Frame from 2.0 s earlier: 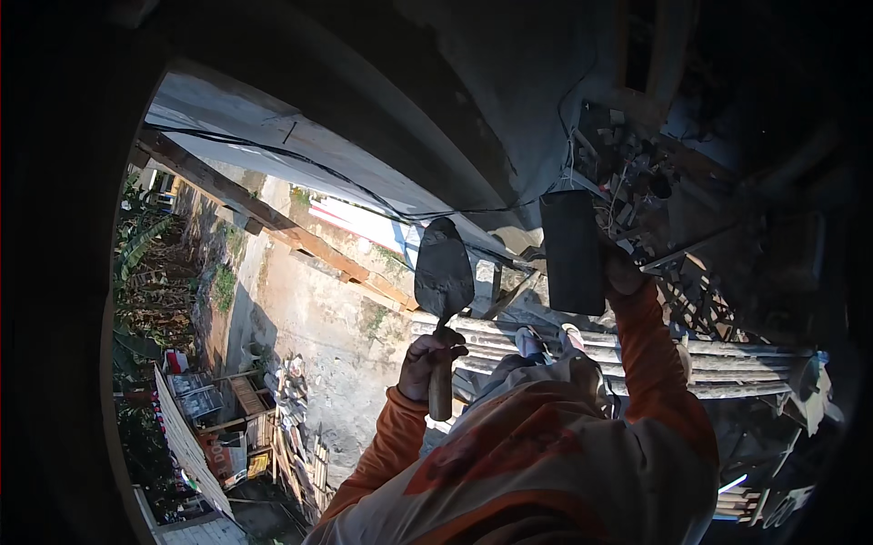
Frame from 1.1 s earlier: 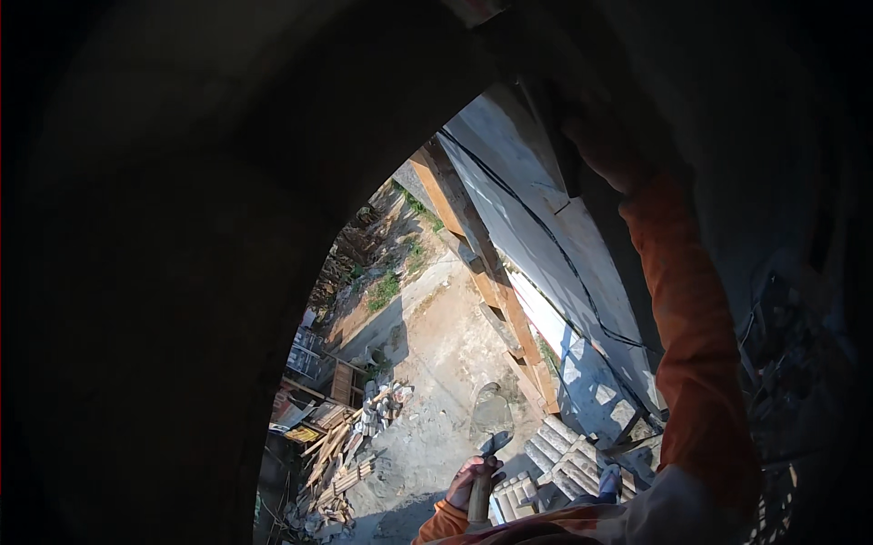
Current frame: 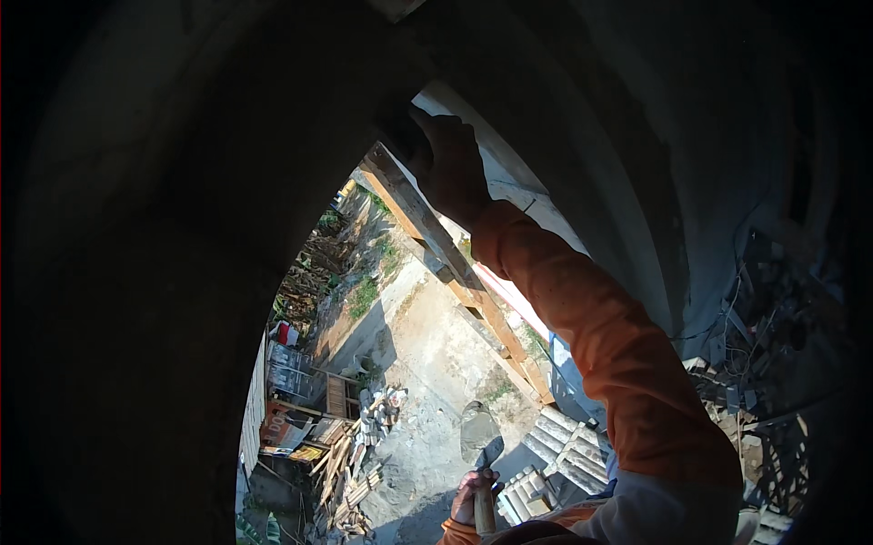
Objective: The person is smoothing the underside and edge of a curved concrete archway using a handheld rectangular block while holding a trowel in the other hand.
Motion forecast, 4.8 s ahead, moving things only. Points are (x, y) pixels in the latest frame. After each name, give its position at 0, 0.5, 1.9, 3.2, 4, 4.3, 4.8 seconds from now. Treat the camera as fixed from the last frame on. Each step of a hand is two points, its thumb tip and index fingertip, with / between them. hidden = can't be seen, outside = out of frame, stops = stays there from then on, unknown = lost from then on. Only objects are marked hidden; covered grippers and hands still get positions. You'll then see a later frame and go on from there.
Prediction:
dark rectangular plastering float: (406, 139) (394, 139) (399, 144) (317, 143) (420, 117) (391, 162) (418, 297)
wooden-handled trowel: (480, 444) (484, 443) (481, 442) (482, 439) (476, 432) (463, 422) (458, 406)
left hand: (469, 484)/(476, 478) (477, 482)/(481, 478) (475, 480)/(478, 476) (477, 477)/(480, 473) (473, 472)/(473, 472) (456, 462)/(458, 460) (453, 453)/(457, 453)
right hand: (417, 152)/(413, 114) (415, 145)/(407, 108) (409, 154)/(412, 117) (325, 148)/(309, 111) (430, 122)/(439, 99) (393, 173)/(405, 149) (434, 302)/(420, 265)

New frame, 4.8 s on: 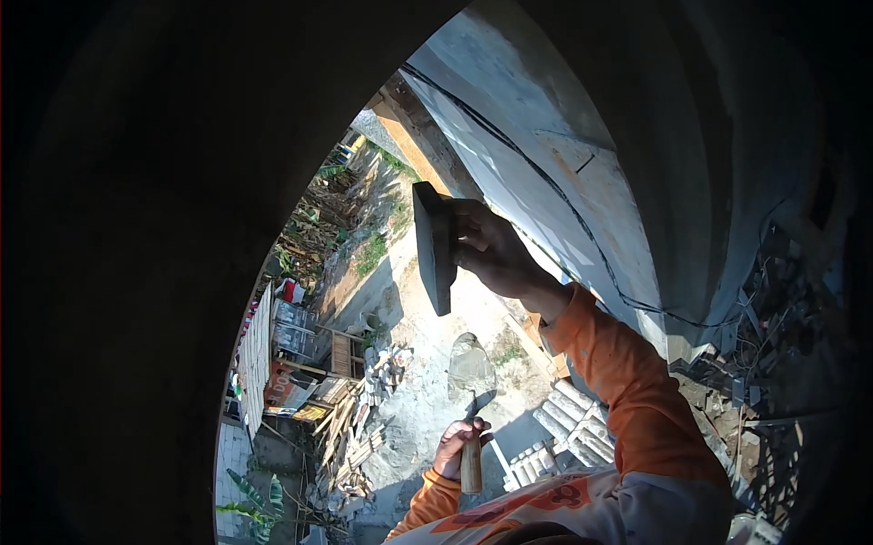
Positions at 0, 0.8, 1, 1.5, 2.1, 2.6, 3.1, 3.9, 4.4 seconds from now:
dark rectangular plastering float: (434, 247) (544, 352) (539, 214) (479, 27) (437, 63) (433, 81) (473, 14) (475, 11) (531, 101)
wooden-handled trowel: (472, 380) (487, 359) (487, 364) (482, 365) (484, 368) (486, 369) (489, 367) (486, 367) (483, 359)
left hand: (464, 435)/(469, 434) (490, 423)/(492, 423) (485, 422)/(489, 421) (482, 423)/(486, 418) (482, 424)/(487, 421) (483, 426)/(488, 423) (484, 427)/(488, 423) (481, 425)/(485, 422) (474, 420)/(476, 417)
right hand: (454, 254)/(438, 208) (563, 349)/(544, 323) (553, 216)/(554, 176) (481, 38)/outside (449, 71)/(448, 26) (440, 70)/(441, 25) outside outside (548, 82)/(529, 52)

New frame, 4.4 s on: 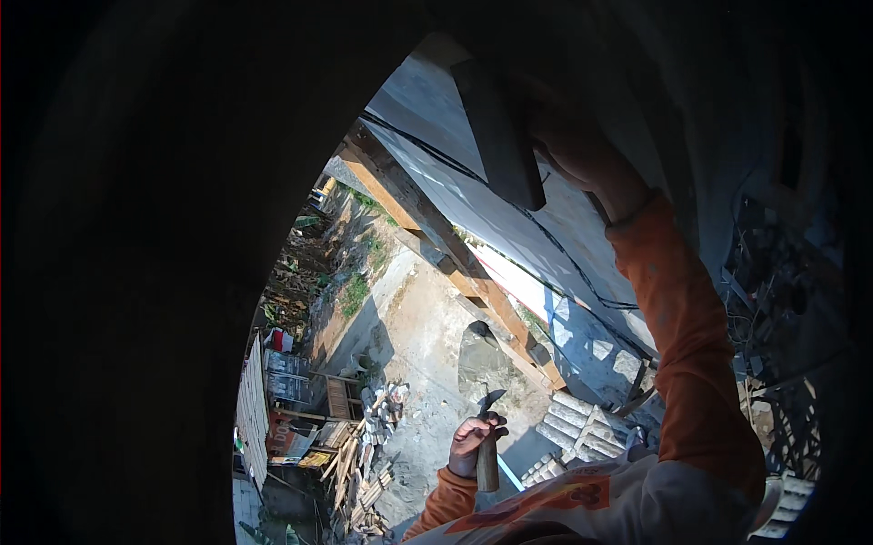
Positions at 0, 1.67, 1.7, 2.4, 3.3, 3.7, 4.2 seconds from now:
dark rectangular plastering float: (499, 134) (478, 173) (468, 150) (416, 106) (423, 69) (403, 131) (363, 148)
wooden-handled trowel: (483, 375) (481, 357) (482, 358) (464, 392) (473, 381) stops
left hand: (483, 432)/(485, 429) (496, 415)/(496, 415) (495, 418)/(494, 417) (476, 442)/(477, 440) (485, 435)/(485, 433) stops
right hand: (513, 116)/(494, 88) (506, 188)/(503, 138) (488, 153)/(492, 104) (430, 107)/(448, 72) (441, 76)/(432, 40) (415, 135)/(417, 94) (378, 146)/(383, 104)

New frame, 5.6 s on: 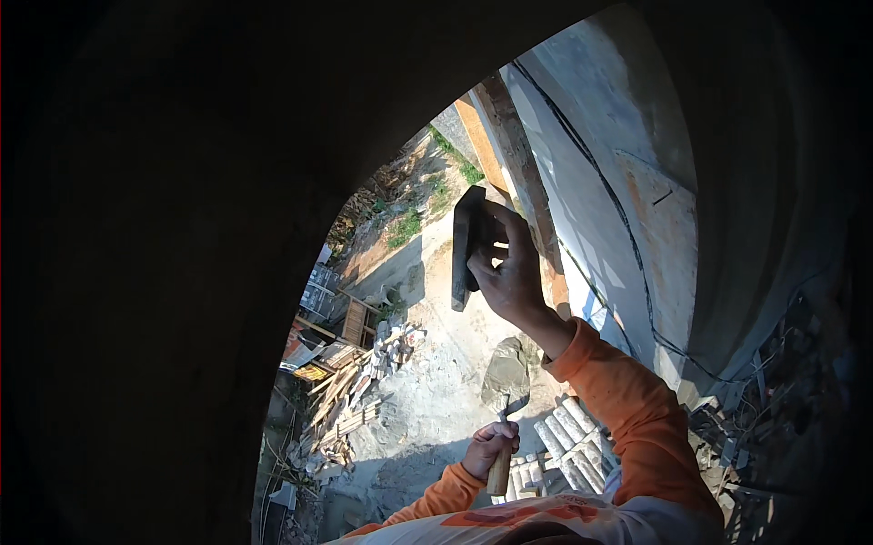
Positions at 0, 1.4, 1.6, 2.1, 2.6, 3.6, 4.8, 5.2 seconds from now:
dark rectangular plastering float: (467, 247) (636, 67) (600, 55) (596, 43) (578, 26) (608, 24) (465, 31) (383, 113)
wooden-handled trowel: (506, 386) (517, 363) (514, 362) (519, 364) (517, 369) (525, 372) stops
right hand: (473, 252)/(487, 206) (638, 82)/(638, 33) (610, 61)/(595, 9) (591, 40)/(592, 1) (561, 22)/outside (604, 0)/outside (474, 35)/outside (430, 100)/(411, 50)

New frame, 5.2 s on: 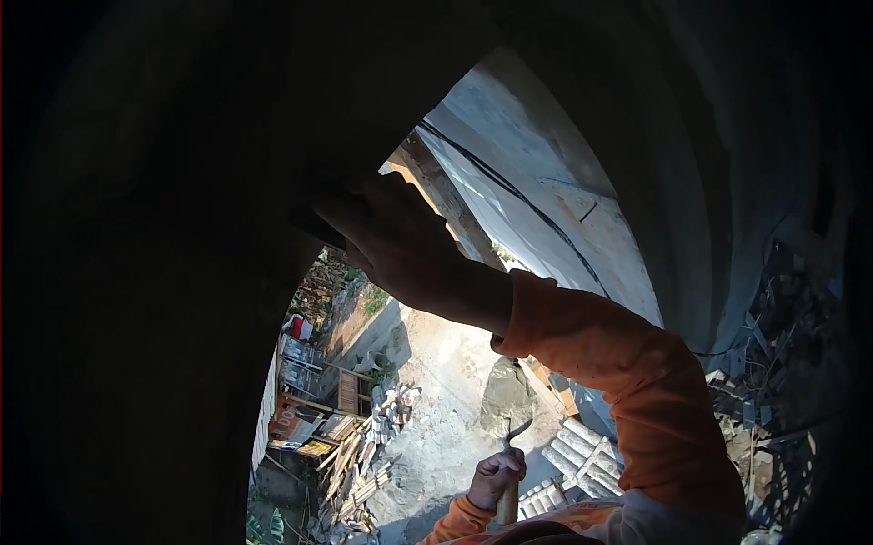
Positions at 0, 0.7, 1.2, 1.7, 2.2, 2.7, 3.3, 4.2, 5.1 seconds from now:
dark rectangular plastering float: (325, 226) (332, 252) (470, 85) (395, 162) (434, 94) (454, 99) (464, 94) (321, 201) (294, 180)
right hand: (361, 204)/(335, 170) (352, 252)/(326, 223) (466, 92)/(452, 55) (397, 155)/(379, 126) (440, 94)/(429, 57) (444, 55)/(432, 22) (445, 66)/(432, 42) (322, 178)/(300, 152) (290, 153)/(273, 134)

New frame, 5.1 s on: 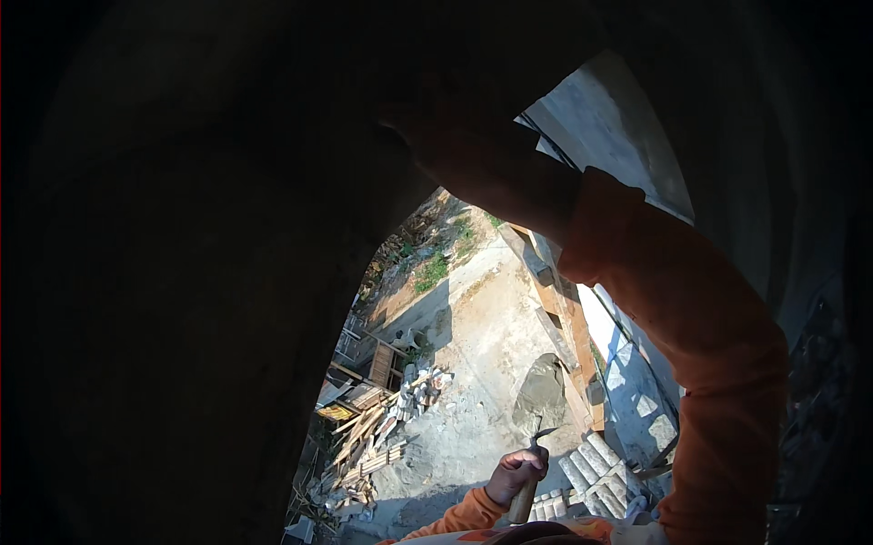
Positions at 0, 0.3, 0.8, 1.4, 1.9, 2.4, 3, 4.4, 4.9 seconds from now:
dark rectangular plastering float: (408, 136) (405, 159) (492, 84) (429, 103) (489, 62) (410, 131) (467, 27) (551, 71) (516, 118)
right hand: (408, 111)/(393, 92) (421, 120)/(408, 97) (459, 78)/(453, 54) (429, 88)/(416, 58) (461, 62)/(452, 35) (403, 125)/(391, 96) (452, 16)/outside (535, 14)/outside (490, 94)/(466, 47)

